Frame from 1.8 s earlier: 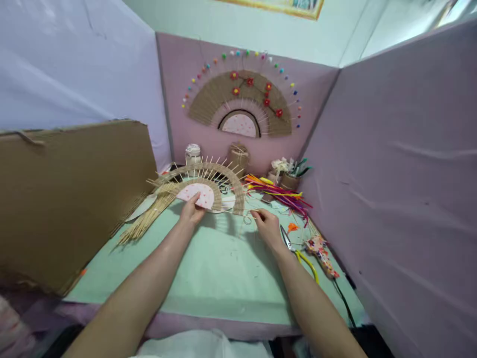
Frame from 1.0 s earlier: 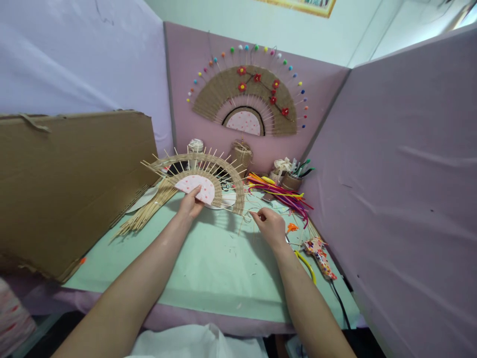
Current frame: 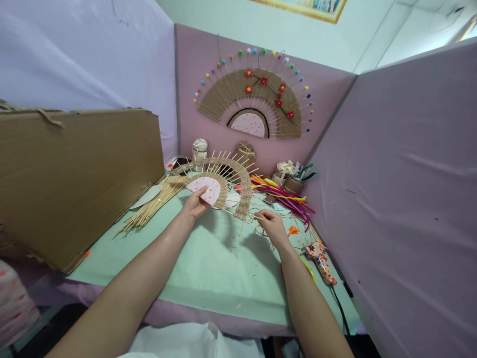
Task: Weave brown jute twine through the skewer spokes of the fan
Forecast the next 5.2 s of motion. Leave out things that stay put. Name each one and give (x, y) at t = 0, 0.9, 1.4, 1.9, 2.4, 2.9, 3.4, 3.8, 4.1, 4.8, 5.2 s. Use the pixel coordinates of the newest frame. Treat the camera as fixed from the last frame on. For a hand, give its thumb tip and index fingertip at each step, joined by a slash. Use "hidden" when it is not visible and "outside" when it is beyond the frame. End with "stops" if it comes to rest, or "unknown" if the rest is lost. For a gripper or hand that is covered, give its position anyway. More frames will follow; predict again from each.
woven jute and skewer fan with pink center: (211, 178) (213, 180) (212, 179) (215, 180) (220, 182) (220, 185) (223, 187) (226, 189) (226, 190) (227, 192) (228, 194)
brown jute twine strand: (253, 218) (253, 216) (254, 214) (259, 212) (257, 213) (262, 210) (265, 211) (263, 212) (267, 210) stops
left hand: (208, 188)/(208, 181) (209, 190)/(208, 183) (207, 190)/(208, 183) (208, 190)/(209, 184) (213, 193)/(215, 186) (212, 194)/(215, 187) (212, 194)/(216, 189) (213, 196)/(218, 191) (213, 196)/(218, 191) (214, 199)/(219, 194) (214, 199)/(220, 194)
right hand: (255, 213)/(256, 220) (256, 213)/(256, 217) (260, 212)/(260, 215) (262, 211)/(261, 215) (258, 211)/(258, 218) (265, 210)/(264, 211) (267, 207)/(267, 212) (263, 209)/(264, 214) (270, 207)/(268, 209) stops

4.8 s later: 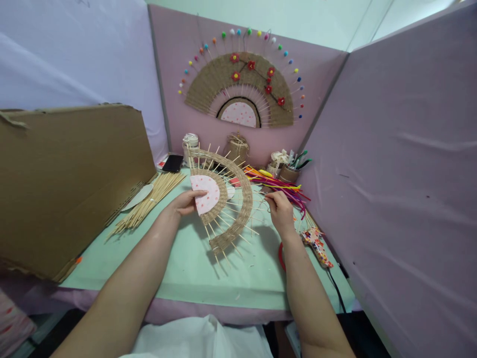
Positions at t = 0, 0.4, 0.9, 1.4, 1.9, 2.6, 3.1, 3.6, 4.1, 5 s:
woven jute and skewer fan with pink center: (221, 187) (222, 189) (224, 191) (224, 194) (226, 196) (228, 199) (227, 201) (227, 203) (229, 209) (220, 210)
left hand: (207, 194)/(212, 189) (207, 195)/(213, 189) (208, 196)/(214, 191) (208, 197)/(215, 194) (209, 200)/(215, 197) (209, 202)/(215, 199) (209, 202)/(214, 200) (209, 205)/(214, 202) (210, 208)/(217, 204) (203, 205)/(208, 204)
right hand: (267, 198)/(264, 199) (265, 198)/(264, 202) (265, 197)/(266, 201) (276, 194)/(274, 195) (270, 195)/(269, 197) (265, 197)/(263, 201) (273, 195)/(272, 198) (277, 193)/(275, 195) (270, 195)/(268, 198) (269, 196)/(272, 201)

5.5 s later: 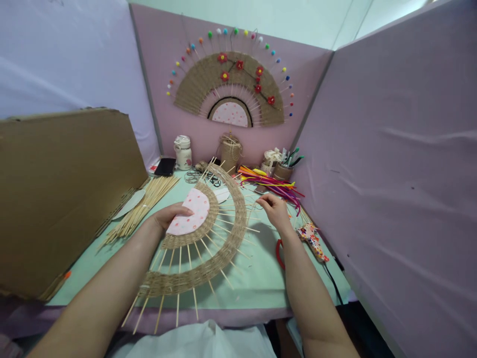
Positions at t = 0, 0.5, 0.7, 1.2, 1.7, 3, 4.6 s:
woven jute and skewer fan with pink center: (210, 221) (212, 229) (211, 229) (212, 232) (215, 237) (214, 243) (217, 256)
brown jute twine strand: (255, 203) (252, 206) (253, 204) (257, 201) (258, 201) (253, 203) (261, 195)
left hand: (191, 216)/(197, 213) (193, 223)/(202, 220) (193, 223)/(202, 218) (194, 224)/(203, 220) (196, 229)/(205, 225) (208, 216)/(209, 221) (214, 227)/(216, 231)

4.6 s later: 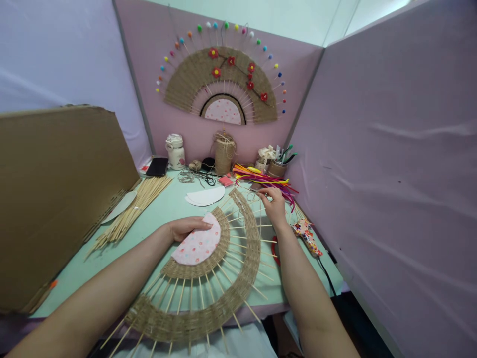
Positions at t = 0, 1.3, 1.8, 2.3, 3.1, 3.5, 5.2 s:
woven jute and skewer fan with pink center: (215, 257) hidden hidden hidden (206, 232) (211, 237) (216, 248)
brown jute twine strand: (256, 193) (246, 196) (234, 172) (244, 212) (235, 178) (235, 177) hidden
right hand: (260, 193)/(259, 194) (254, 194)/(252, 197) (292, 188)/(288, 192) (274, 198)/(272, 191) (226, 176)/(223, 179) (234, 177)/(235, 180) unknown

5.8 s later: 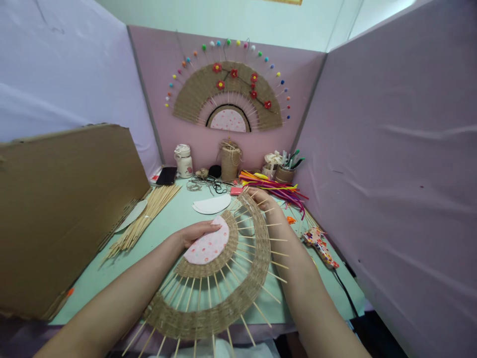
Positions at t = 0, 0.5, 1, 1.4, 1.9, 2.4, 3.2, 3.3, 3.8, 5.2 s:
woven jute and skewer fan with pink center: (224, 257) (224, 258) (225, 259) (224, 255) (223, 255) (222, 247) (215, 253) (214, 253) (211, 257) (206, 259)
left hand: (221, 228)/(222, 233) (222, 229)/(224, 234) (224, 230)/(226, 235) (221, 226)/(223, 229) (220, 226)/(222, 228) (215, 219)/(217, 222) (213, 204)/(214, 203) (218, 193)/(216, 197) (228, 184)/(228, 186) (223, 183)/(221, 185)

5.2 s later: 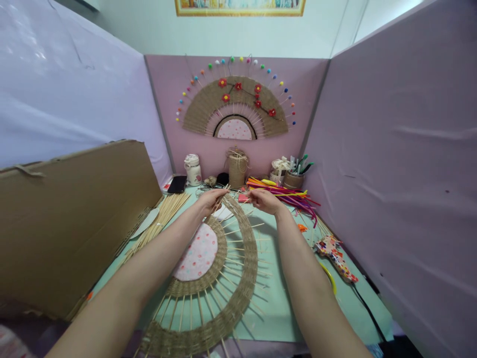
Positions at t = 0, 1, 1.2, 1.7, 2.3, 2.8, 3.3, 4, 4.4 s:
woven jute and skewer fan with pink center: (215, 266) (213, 271) (213, 272) (210, 268) (207, 253) (205, 250) (207, 247) (207, 240) (206, 240)
brown jute twine strand: (241, 195) (238, 209) (237, 209) (236, 207) (235, 200) (237, 201) (238, 203) (237, 198) (240, 205)
left hand: (230, 190)/(229, 192) (210, 225)/(217, 219) (208, 234)/(215, 225) (207, 231)/(211, 222) (200, 220)/(201, 216) (196, 217)/(198, 211) (196, 216)/(195, 211) (192, 213)/(188, 210) (192, 212)/(188, 210)
right hand: (250, 191)/(247, 196) (240, 205)/(237, 211) (240, 206)/(237, 211) (238, 204)/(235, 209) (235, 198)/(234, 200) (238, 189)/(232, 199) (237, 191)/(232, 202) (236, 190)/(237, 197) (243, 184)/(235, 198)

